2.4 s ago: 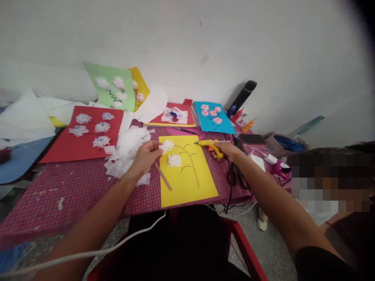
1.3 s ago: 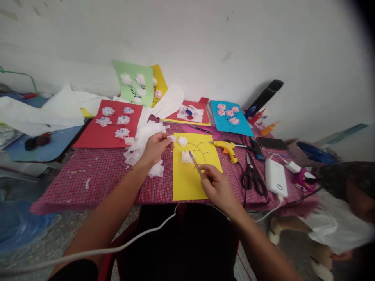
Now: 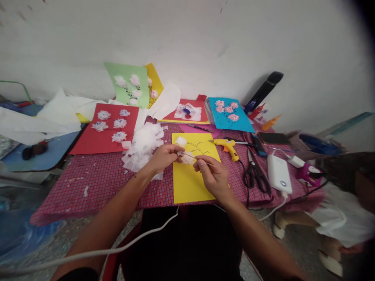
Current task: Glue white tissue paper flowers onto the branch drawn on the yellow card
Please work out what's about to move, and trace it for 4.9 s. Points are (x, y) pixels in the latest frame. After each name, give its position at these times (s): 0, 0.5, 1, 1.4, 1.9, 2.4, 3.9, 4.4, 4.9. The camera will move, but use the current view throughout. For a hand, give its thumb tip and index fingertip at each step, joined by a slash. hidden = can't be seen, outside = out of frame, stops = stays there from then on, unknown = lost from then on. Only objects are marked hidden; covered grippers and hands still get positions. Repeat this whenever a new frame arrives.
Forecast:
wooden craft stick: (192, 157) (216, 168) (221, 113) (214, 121) (214, 122) (215, 123) (215, 127) (218, 144) (207, 153)
small white tissue piece: (180, 153) (201, 168) hidden hidden hidden hidden hidden (208, 141) (208, 141)
left hand: (181, 156)/(185, 151) (199, 171)/(200, 172) (211, 139)/(207, 142) (206, 141)/(204, 143) (205, 140)/(202, 143) (203, 141)/(203, 143) (205, 140)/(204, 142) (179, 129)/(180, 128) (162, 147)/(161, 147)
right hand: (200, 162)/(196, 159) (231, 166)/(224, 164) (218, 122)/(218, 127) (212, 125)/(213, 131) (211, 126)/(212, 132) (211, 127)/(214, 132) (214, 125)/(216, 131) (224, 142)/(220, 142) (214, 160)/(211, 158)

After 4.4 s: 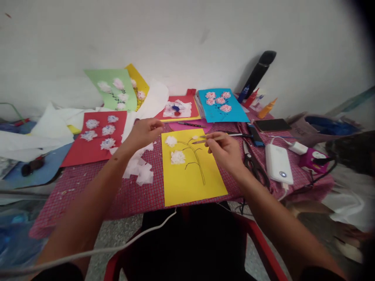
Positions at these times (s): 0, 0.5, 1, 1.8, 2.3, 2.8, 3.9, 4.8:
wooden craft stick: (202, 141) (192, 151) (193, 152) (176, 155) (180, 155) (191, 154) (208, 118) (204, 123)
small white tissue piece: hidden hidden (146, 138) (161, 153) (166, 151) (177, 156) hidden hidden
left hand: (163, 130)/(165, 128) (150, 149)/(150, 150) (144, 142)/(144, 145) (165, 147)/(160, 149) (167, 152)/(166, 146) (180, 157)/(176, 152) (197, 135)/(200, 134) (196, 135)/(200, 134)
right hand: (208, 138)/(206, 138) (200, 158)/(197, 156) (202, 159)/(198, 156) (188, 163)/(182, 159) (192, 161)/(187, 157) (204, 147)/(201, 148) (206, 120)/(206, 126) (202, 126)/(202, 130)

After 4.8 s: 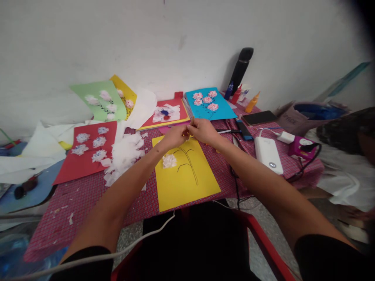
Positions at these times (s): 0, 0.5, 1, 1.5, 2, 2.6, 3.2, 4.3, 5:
wooden craft stick: (191, 125) (191, 126) (191, 128) (191, 128) (194, 128) (194, 152) (191, 153) (184, 156) (194, 144)
small white tissue piece: hidden hidden hidden hidden hidden hidden (143, 131) (174, 157) (187, 150)
left hand: (186, 137)/(189, 136) (186, 139)/(188, 139) (187, 140)/(188, 140) (186, 140)/(188, 140) (182, 138)/(186, 135) (138, 144)/(140, 145) (147, 133)/(147, 136) (174, 158)/(176, 157) (187, 151)/(188, 153)
right hand: (190, 127)/(190, 132) (190, 127)/(191, 133) (191, 126)/(191, 131) (190, 128)/(191, 132) (195, 123)/(195, 127) (199, 155)/(198, 153) (198, 160)/(195, 157) (195, 156)/(193, 156) (196, 138)/(196, 140)

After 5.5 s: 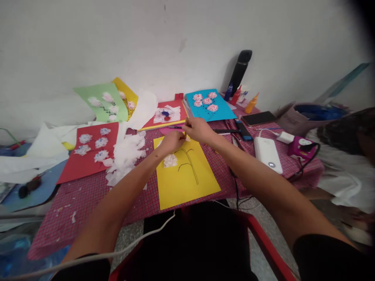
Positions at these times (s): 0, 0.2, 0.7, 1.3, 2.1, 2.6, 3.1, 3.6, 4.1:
wooden craft stick: (187, 125) (187, 125) (186, 126) (187, 125) (194, 160) (192, 159) (160, 162) (162, 163) (164, 165)
small white tissue piece: hidden hidden hidden hidden hidden (141, 153) (149, 160) (147, 159) (155, 161)
left hand: (183, 140)/(183, 143) (183, 141)/(183, 144) (182, 141)/(184, 142) (183, 141)/(184, 144) (138, 153)/(140, 150) (138, 152)/(138, 155) (146, 156)/(146, 160) (146, 155)/(145, 158) (157, 156)/(157, 160)
right hand: (185, 127)/(186, 131) (185, 128)/(186, 131) (185, 129)/(185, 132) (185, 126)/(186, 131) (202, 168)/(200, 164) (201, 167)/(199, 163) (169, 169)/(164, 166) (172, 171)/(168, 169) (173, 173)/(168, 170)

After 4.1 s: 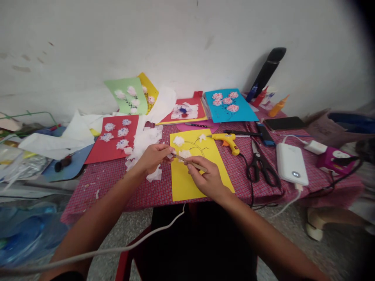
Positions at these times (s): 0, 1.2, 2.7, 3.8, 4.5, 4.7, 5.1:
wooden craft stick: (182, 158) (213, 118) (212, 122) (208, 157) (189, 156) (191, 156) (208, 150)
small white tissue piece: (173, 154) (212, 132) hidden (202, 138) hidden hidden hidden
small white tissue piece: hidden hidden hidden (162, 144) (178, 148) (181, 153) (193, 150)
left hand: (175, 150)/(174, 153) (208, 135)/(206, 139) (204, 137)/(206, 139) (160, 147)/(161, 148) (178, 150)/(176, 150) (183, 155)/(181, 151) (193, 155)/(193, 149)
right hand: (190, 167)/(186, 163) (214, 116)/(215, 123) (210, 123)/(211, 129) (216, 163)/(213, 161) (197, 165)/(191, 163) (201, 163)/(198, 160) (216, 152)/(215, 149)

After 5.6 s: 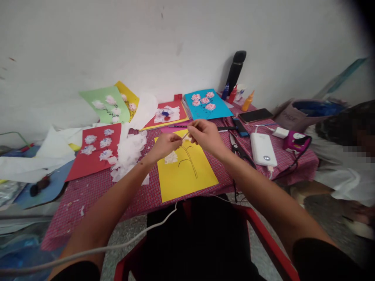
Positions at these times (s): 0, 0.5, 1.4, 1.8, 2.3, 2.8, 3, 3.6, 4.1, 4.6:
wooden craft stick: (187, 135) (186, 127) (188, 127) (188, 126) (189, 126) (191, 129) (190, 129) (186, 148) (181, 155) (165, 156)
small white tissue piece: (182, 140) hidden hidden hidden hidden hidden (190, 139) (184, 139) hidden hidden
small white tissue piece: hidden hidden hidden hidden hidden hidden hidden hidden (146, 150) (155, 156)
left hand: (181, 144)/(181, 146) (184, 142)/(185, 143) (184, 141)/(186, 138) (186, 139)/(187, 139) (185, 140)/(188, 139) (186, 141)/(187, 139) (186, 142)/(187, 139) (146, 149)/(147, 148) (142, 151)/(143, 152) (152, 155)/(153, 156)
right hand: (189, 128)/(189, 131) (186, 126)/(186, 130) (188, 128)/(188, 133) (187, 128)/(188, 133) (189, 127)/(189, 131) (191, 126)/(189, 130) (191, 125)/(190, 128) (194, 149)/(193, 148) (190, 158)/(188, 156) (175, 162)/(172, 159)

